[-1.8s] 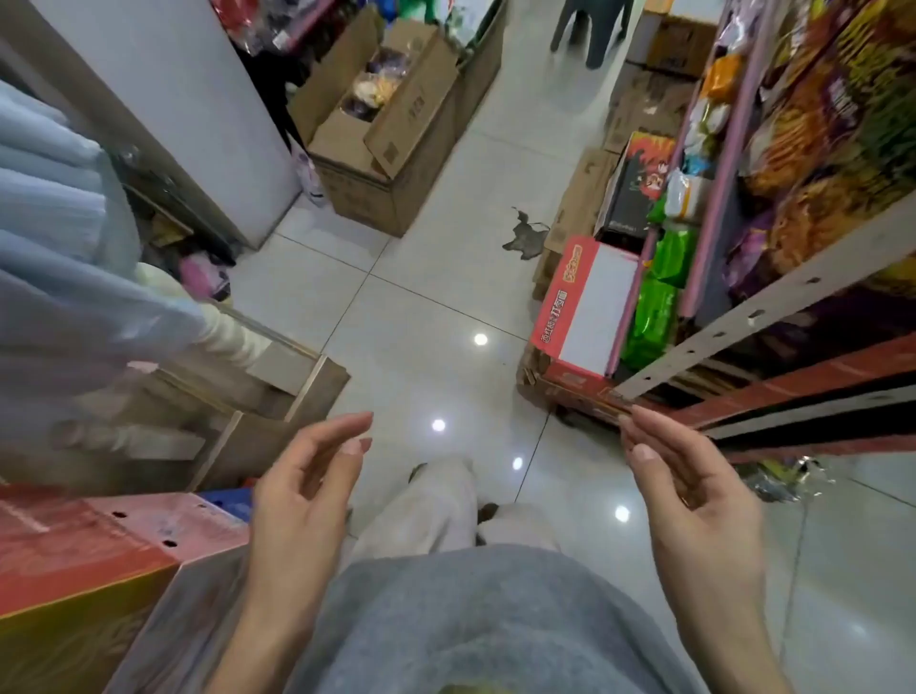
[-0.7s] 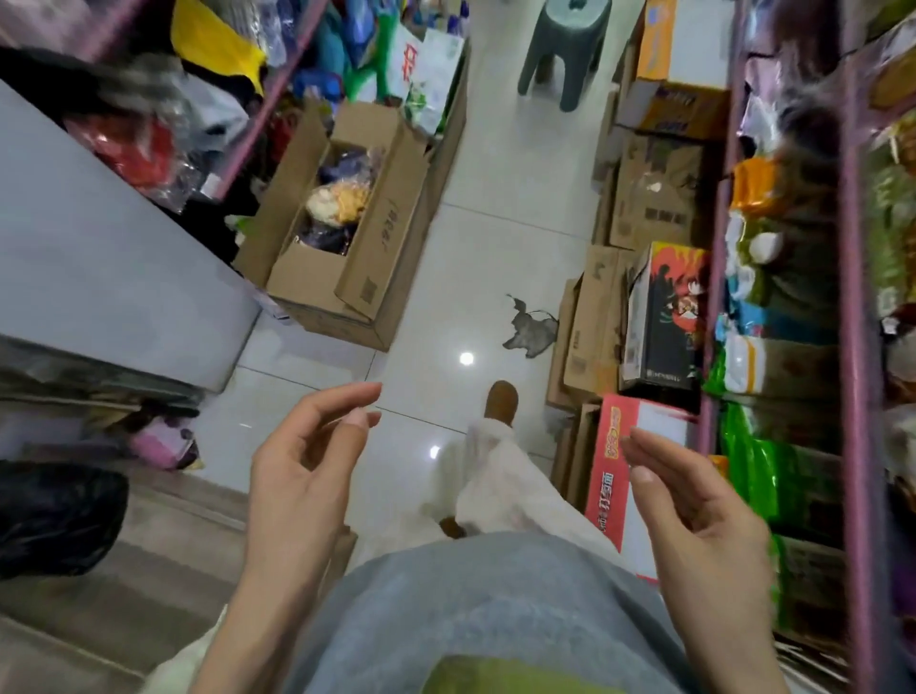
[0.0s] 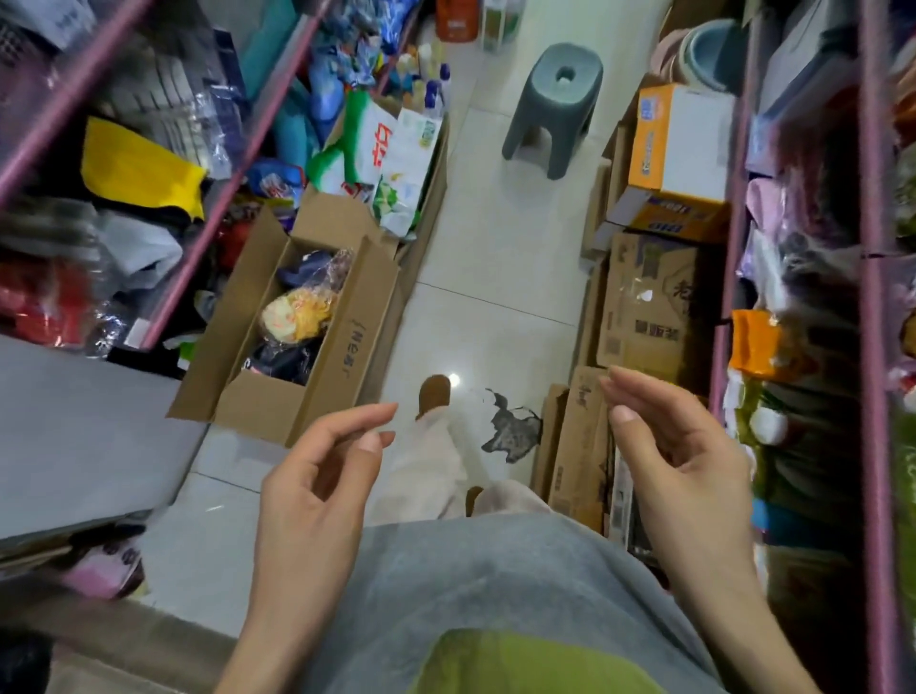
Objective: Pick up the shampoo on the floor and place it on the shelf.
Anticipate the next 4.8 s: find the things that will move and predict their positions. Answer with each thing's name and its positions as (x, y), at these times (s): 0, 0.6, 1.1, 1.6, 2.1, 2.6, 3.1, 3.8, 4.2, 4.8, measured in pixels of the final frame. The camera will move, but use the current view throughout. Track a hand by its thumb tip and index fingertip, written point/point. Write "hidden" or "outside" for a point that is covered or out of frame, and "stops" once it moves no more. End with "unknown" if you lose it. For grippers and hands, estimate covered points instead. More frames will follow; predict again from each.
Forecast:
left hand: (375, 434)/(391, 410) (357, 58)/(375, 48) outside outside outside outside outside outside outside (434, 82)/(422, 90)
right hand: (617, 412)/(612, 370) (530, 115)/(526, 70) outside outside outside outside outside outside outside (442, 73)/(433, 78)

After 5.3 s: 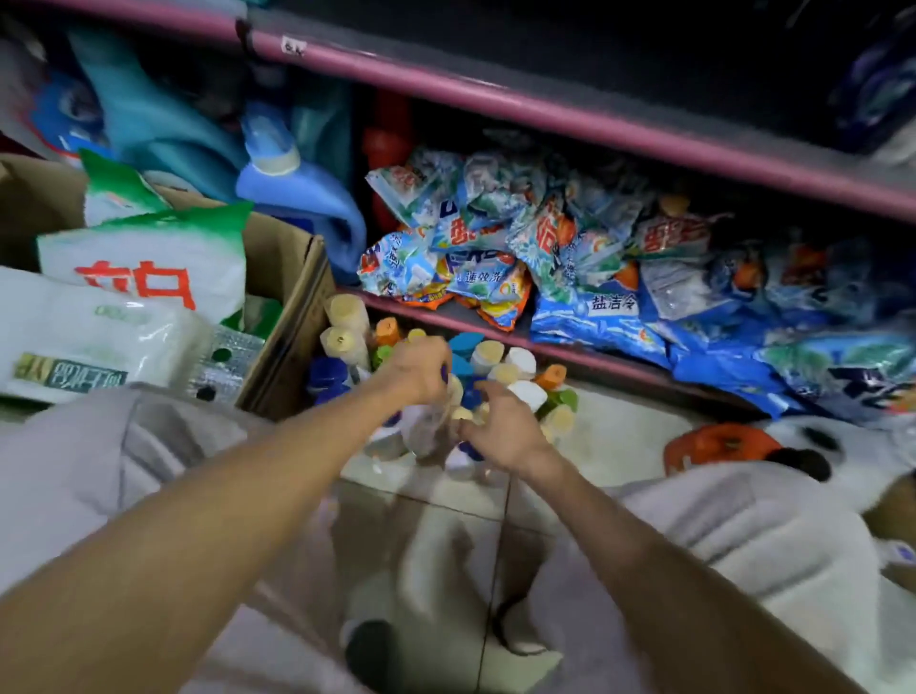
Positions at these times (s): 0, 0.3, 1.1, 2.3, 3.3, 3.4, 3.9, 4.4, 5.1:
white pump shampoo bottle with pink flower label: (426, 415) (437, 347) (479, 304) (458, 25) (400, 64) (397, 46) outside outside outside
left hand: (444, 384)/(447, 373) (456, 295)/(477, 279) outside (492, 181)/(488, 161) (438, 176)/(425, 145) (435, 137)/(388, 107) outside outside outside
right hand: (457, 423)/(469, 391) (417, 387)/(445, 343) (439, 343)/(448, 292) outside outside outside outside outside outside

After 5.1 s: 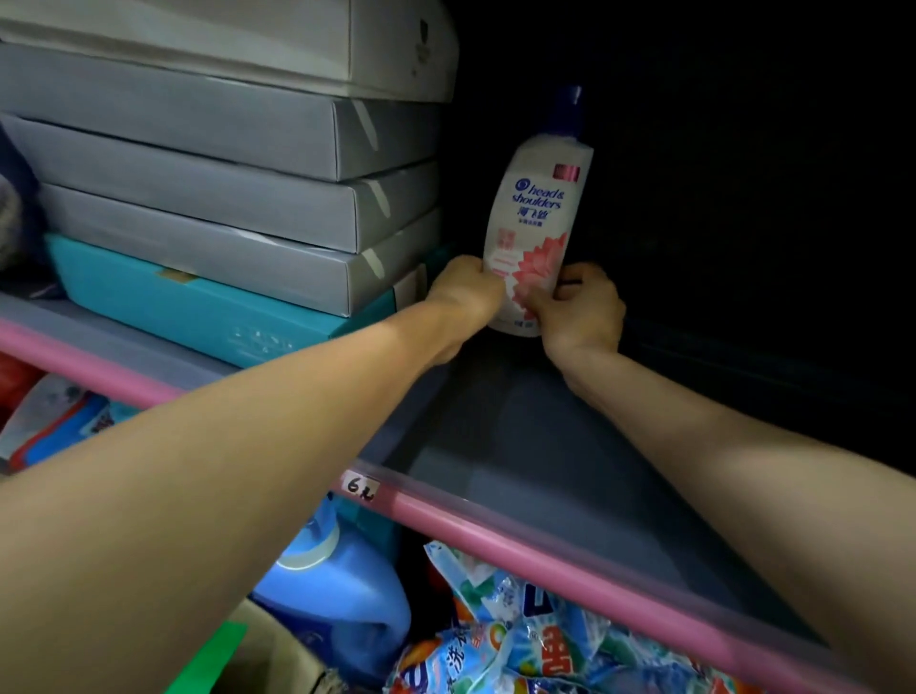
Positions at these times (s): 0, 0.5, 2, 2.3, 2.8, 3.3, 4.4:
white pump shampoo bottle with pink flower label: (534, 226) (522, 219) (448, 124) stops
left hand: (490, 277)/(502, 284) (481, 287)/(495, 271) outside outside outside outside outside
right hand: (520, 280)/(548, 273) (518, 280)/(542, 277) outside outside outside outside outside

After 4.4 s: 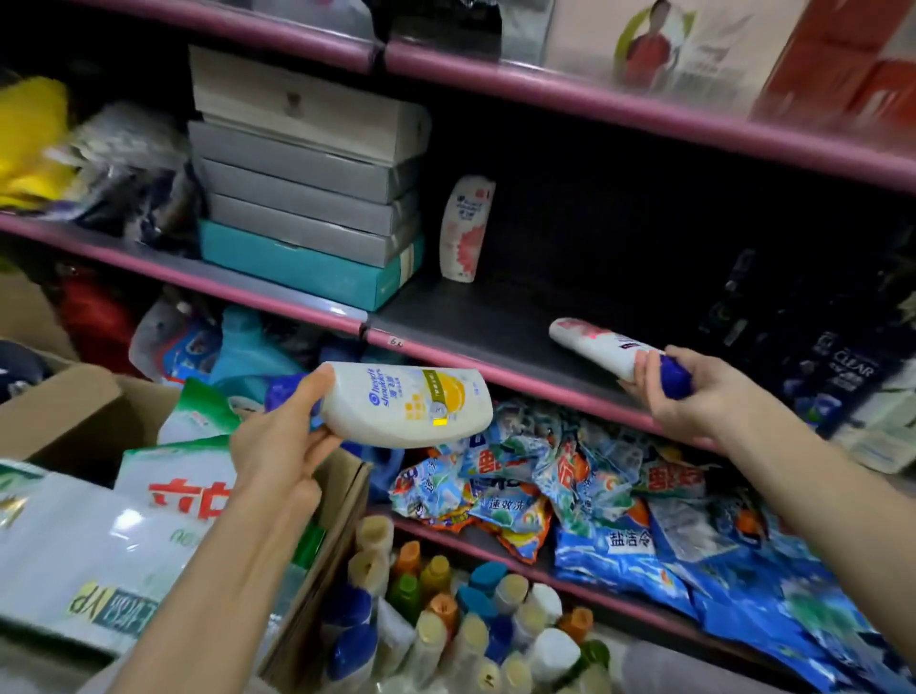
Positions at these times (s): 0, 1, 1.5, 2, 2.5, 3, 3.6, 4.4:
white pump shampoo bottle with lemon label: (394, 403) (414, 538) (431, 547) (473, 436) (482, 238) (470, 242) (462, 239) (462, 231)
white pump shampoo bottle with pink flower label: (618, 353) (599, 353) stops
left hand: (329, 369)/(318, 389) (421, 372)/(432, 372) (419, 370)/(447, 376) (456, 380)/(444, 372) (506, 329)/(430, 252) (486, 306)/(432, 250) (452, 286)/(439, 272) (440, 279)/(450, 268)
right hand: (655, 339)/(633, 359) (381, 528)/(405, 476) (397, 534)/(417, 480) (444, 419)/(461, 386) (442, 233)/(481, 210) (455, 243)/(490, 208) (453, 278)/(476, 258) (465, 300)/(478, 266)

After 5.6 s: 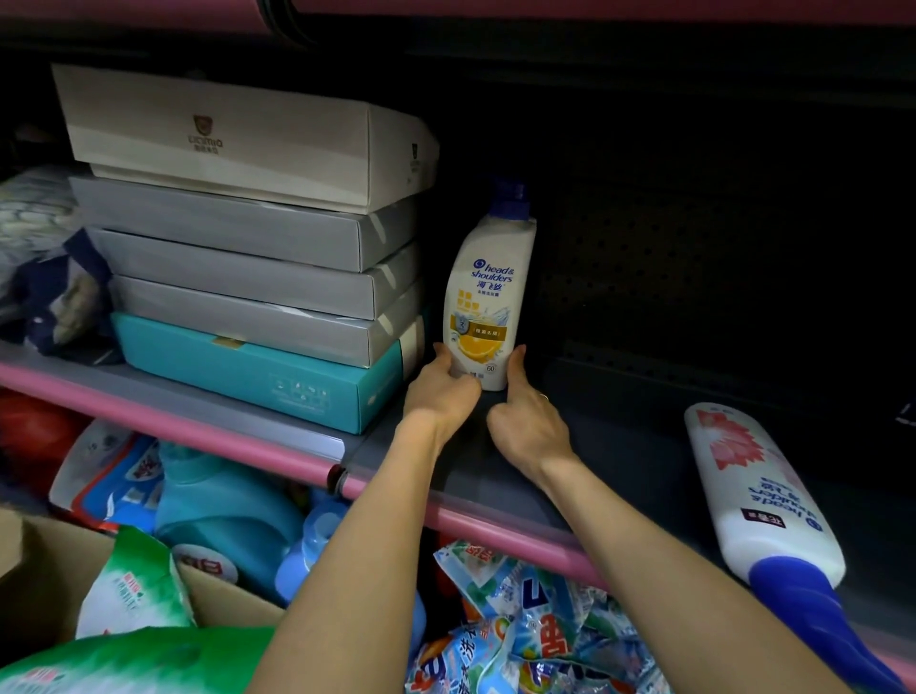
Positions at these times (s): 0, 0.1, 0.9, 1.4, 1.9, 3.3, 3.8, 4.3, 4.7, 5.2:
white pump shampoo bottle with pink flower label: (763, 504) (763, 504) (761, 501) (808, 516) outside outside outside outside outside outside
left hand: (469, 378)/(439, 336) (464, 377)/(440, 336) (680, 572)/(714, 524) outside/(784, 541) outside outside outside outside unknown
right hand: (494, 410)/(520, 338) (494, 409)/(521, 337) (687, 546)/(693, 463) (869, 556)/(828, 460) unknown

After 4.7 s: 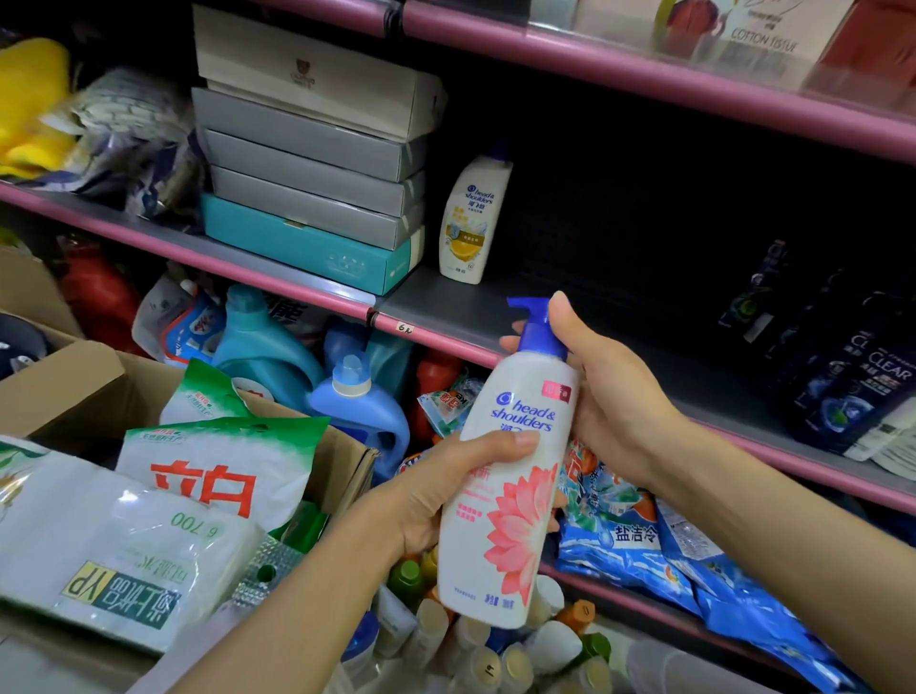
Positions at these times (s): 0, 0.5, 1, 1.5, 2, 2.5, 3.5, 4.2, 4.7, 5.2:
white pump shampoo bottle with pink flower label: (508, 475) (514, 475) (515, 337) (469, 246) (463, 230) (464, 227) (459, 260) stops
white shampoo bottle with blue flip cap: (362, 640) (362, 640) (362, 640) (362, 640) (362, 640) (362, 640) (362, 640) (362, 640) (362, 665) (382, 675)
white shampoo bottle with blue flip cap: (348, 595) (348, 595) (348, 595) (348, 595) (348, 595) (348, 595) (348, 595) (348, 595) (336, 614) (457, 593)
left hand: (537, 456)/(544, 458) (544, 457)/(546, 458) (523, 383)/(488, 354) (445, 280)/(447, 266) (433, 276)/(450, 263) (428, 275)/(445, 255) (408, 450)/(427, 435) (368, 656)/(360, 606) (363, 676)/(362, 669) (389, 649)/(350, 657)
right hand: (550, 298)/(508, 337) (565, 299)/(514, 330) (523, 272)/(510, 278) (461, 226)/(474, 211) (453, 288)/(463, 274) (454, 280)/(466, 268) (424, 448)/(437, 430) (372, 592)/(358, 567) (356, 620)/(342, 586) (471, 571)/(490, 557)

